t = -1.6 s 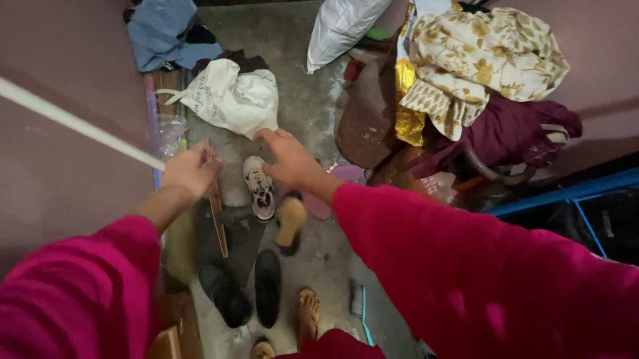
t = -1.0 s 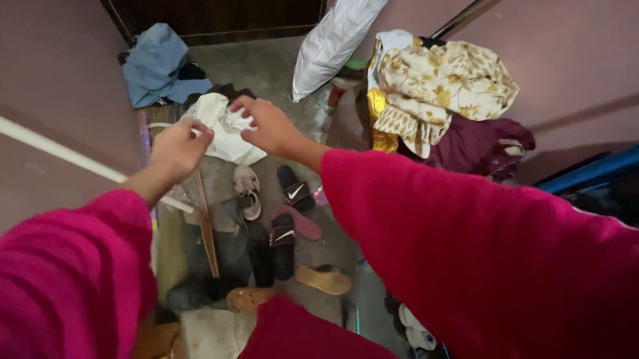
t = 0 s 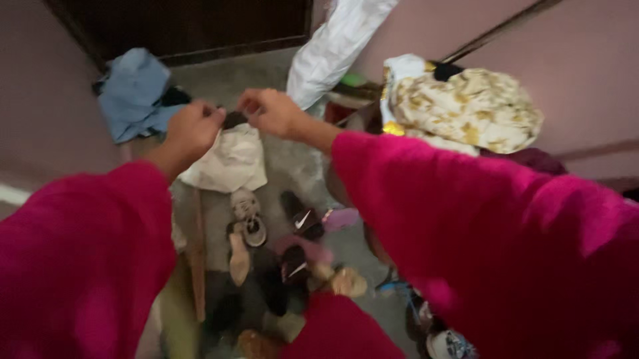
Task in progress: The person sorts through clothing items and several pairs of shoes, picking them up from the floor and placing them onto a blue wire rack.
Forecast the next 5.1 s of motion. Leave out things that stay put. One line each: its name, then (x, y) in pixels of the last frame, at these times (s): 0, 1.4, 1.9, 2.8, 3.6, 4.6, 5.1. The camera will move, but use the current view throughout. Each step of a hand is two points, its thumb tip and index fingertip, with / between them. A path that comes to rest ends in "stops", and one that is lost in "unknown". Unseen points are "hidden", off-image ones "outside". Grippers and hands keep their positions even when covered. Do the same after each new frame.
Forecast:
left hand: (222, 112)/(214, 117) outside/(152, 6) outside outside outside outside outside
right hand: (248, 119)/(240, 109) outside outside outside outside outside outside

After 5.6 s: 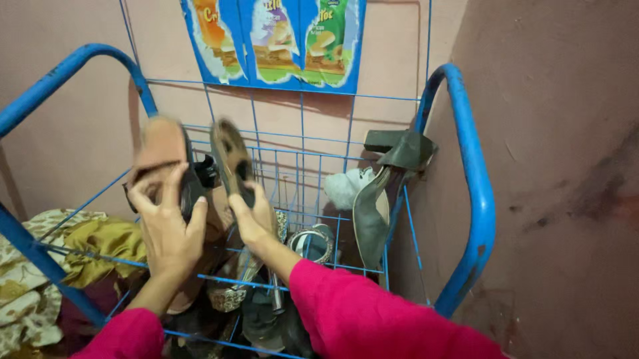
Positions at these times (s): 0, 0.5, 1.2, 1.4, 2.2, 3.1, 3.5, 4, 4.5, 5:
pink slide sandal: (162, 165) outside outside outside hidden hidden hidden hidden hidden hidden
brown strappy flat sandal: (233, 165) outside outside hidden hidden hidden hidden hidden hidden hidden
dark green block-heel shoe: (384, 189) (384, 189) (384, 189) (384, 189) (384, 189) (384, 189) (407, 150) (366, 150) (335, 155) (281, 180)
pink slide sandal: (215, 211) (215, 211) (215, 211) (215, 211) (215, 211) (215, 211) (215, 211) (215, 211) (215, 211) (246, 196)
left hand: (203, 198)/(182, 163) outside outside outside outside (319, 180)/(293, 143) (365, 221)/(353, 190) (371, 207)/(357, 179) (288, 193)/(269, 160) (255, 225)/(222, 199)
right hand: (231, 197)/(245, 185) outside outside outside outside (368, 187)/(389, 152) (372, 210)/(409, 178) (357, 216)/(378, 185) (338, 215)/(356, 185) (257, 218)/(287, 195)

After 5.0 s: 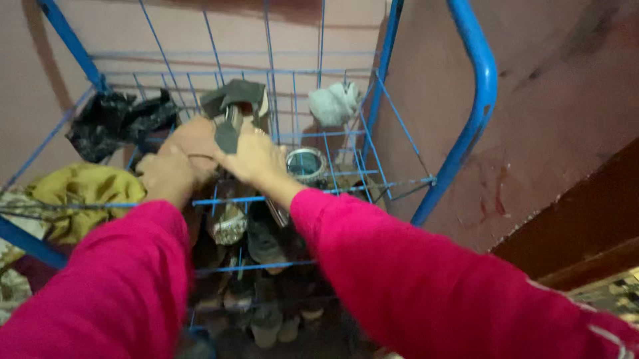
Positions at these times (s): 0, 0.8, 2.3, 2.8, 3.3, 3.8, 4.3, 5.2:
dark green block-heel shoe: (235, 112) outside hidden hidden hidden hidden hidden hidden
pink slide sandal: (195, 148) outside outside stops
small pale blue cloth: (333, 103) (333, 103) (333, 103) (333, 103) (333, 103) (325, 83) (307, 90) outside
mustard yellow cloth: (80, 197) (80, 197) (80, 197) (80, 197) (80, 197) (80, 197) (80, 197) outside
left hand: (215, 169)/(168, 146) outside outside outside (238, 115)/(217, 76) (305, 131)/(288, 104) (203, 144)/(188, 119) outside
right hand: (217, 156)/(245, 127) outside/(16, 14) outside outside (270, 97)/(276, 76) (318, 106)/(327, 69) (311, 100)/(313, 98) outside

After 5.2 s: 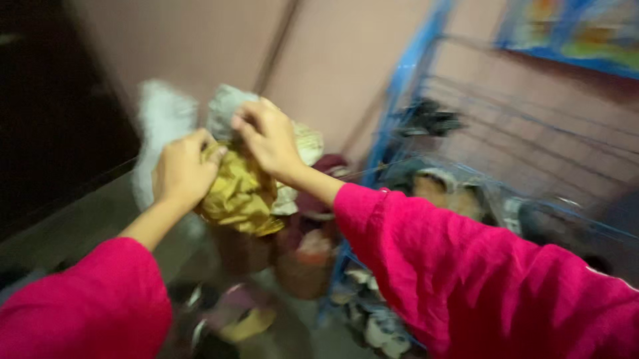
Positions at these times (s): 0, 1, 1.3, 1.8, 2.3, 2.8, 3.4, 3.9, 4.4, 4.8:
black plastic bag: (427, 120) (427, 120) (427, 120) (427, 120) (453, 106) (431, 128) (508, 86) (172, 131) outside outside
left hand: (223, 152)/(213, 149) (72, 220)/(47, 211) (230, 145)/(218, 130) (428, 136)/(436, 111) (447, 129)/(453, 98) (431, 141)/(432, 132) (500, 88)/(510, 71) (152, 123)/(139, 104) outside outside
right hand: (236, 121)/(241, 119) (116, 187)/(114, 176) (249, 133)/(244, 121) (453, 124)/(451, 117) (451, 116)/(461, 97) (452, 143)/(456, 128) (518, 89)/(531, 73) (201, 124)/(196, 85) outside (5, 291)/outside

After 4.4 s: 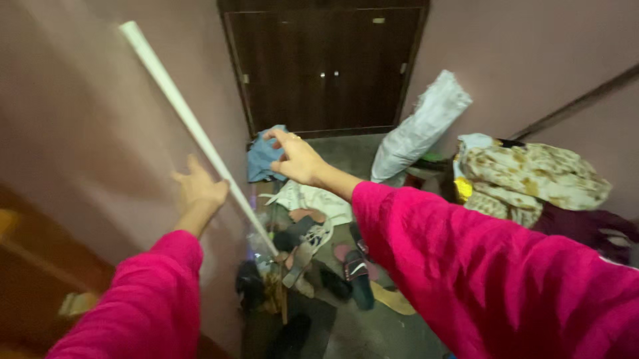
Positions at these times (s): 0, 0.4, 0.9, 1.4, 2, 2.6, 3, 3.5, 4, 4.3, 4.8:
left hand: (226, 184)/(187, 156) (282, 184)/(251, 152) (608, 267)/(629, 226) outside outside outside outside outside outside outside outside
right hand: (273, 167)/(266, 138) (313, 181)/(309, 152) outside outside outside outside unknown

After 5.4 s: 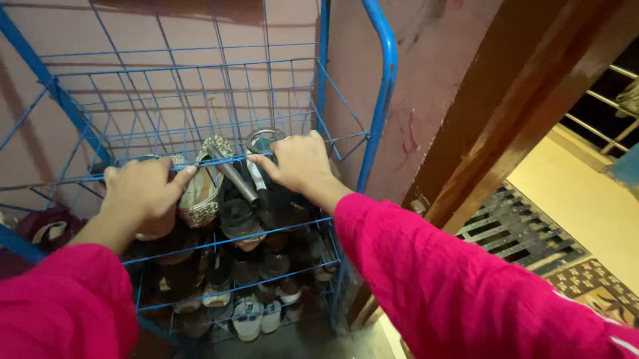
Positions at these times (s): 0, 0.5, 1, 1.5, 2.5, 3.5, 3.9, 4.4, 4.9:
tan flat shoe with sparkly toe: (158, 214) (158, 214) (158, 214) (138, 189) outside hidden hidden hidden hidden
glittery silver high heel: (204, 187) (204, 187) (204, 187) (194, 176) outside hidden hidden hidden hidden
black shoe with gold detail: hidden (81, 230) (81, 230) (92, 221) outside hidden hidden hidden hidden
black shoe with white trim: (285, 201) (285, 201) (285, 201) (285, 201) (285, 201) (285, 201) (285, 201) (285, 201) (278, 185)
left hand: (190, 170)/(167, 169) (153, 279)/(156, 234) (132, 265)/(106, 222) (107, 252)/(106, 247) outside outside (276, 255)/(260, 218) (309, 232)/(303, 182) (310, 225)/(300, 200)
right hand: (252, 160)/(282, 162) (234, 245)/(216, 231) (156, 255)/(151, 203) (134, 247)/(113, 215) outside outside (312, 242)/(294, 207) (323, 217)/(324, 175) (327, 217)/(331, 199)

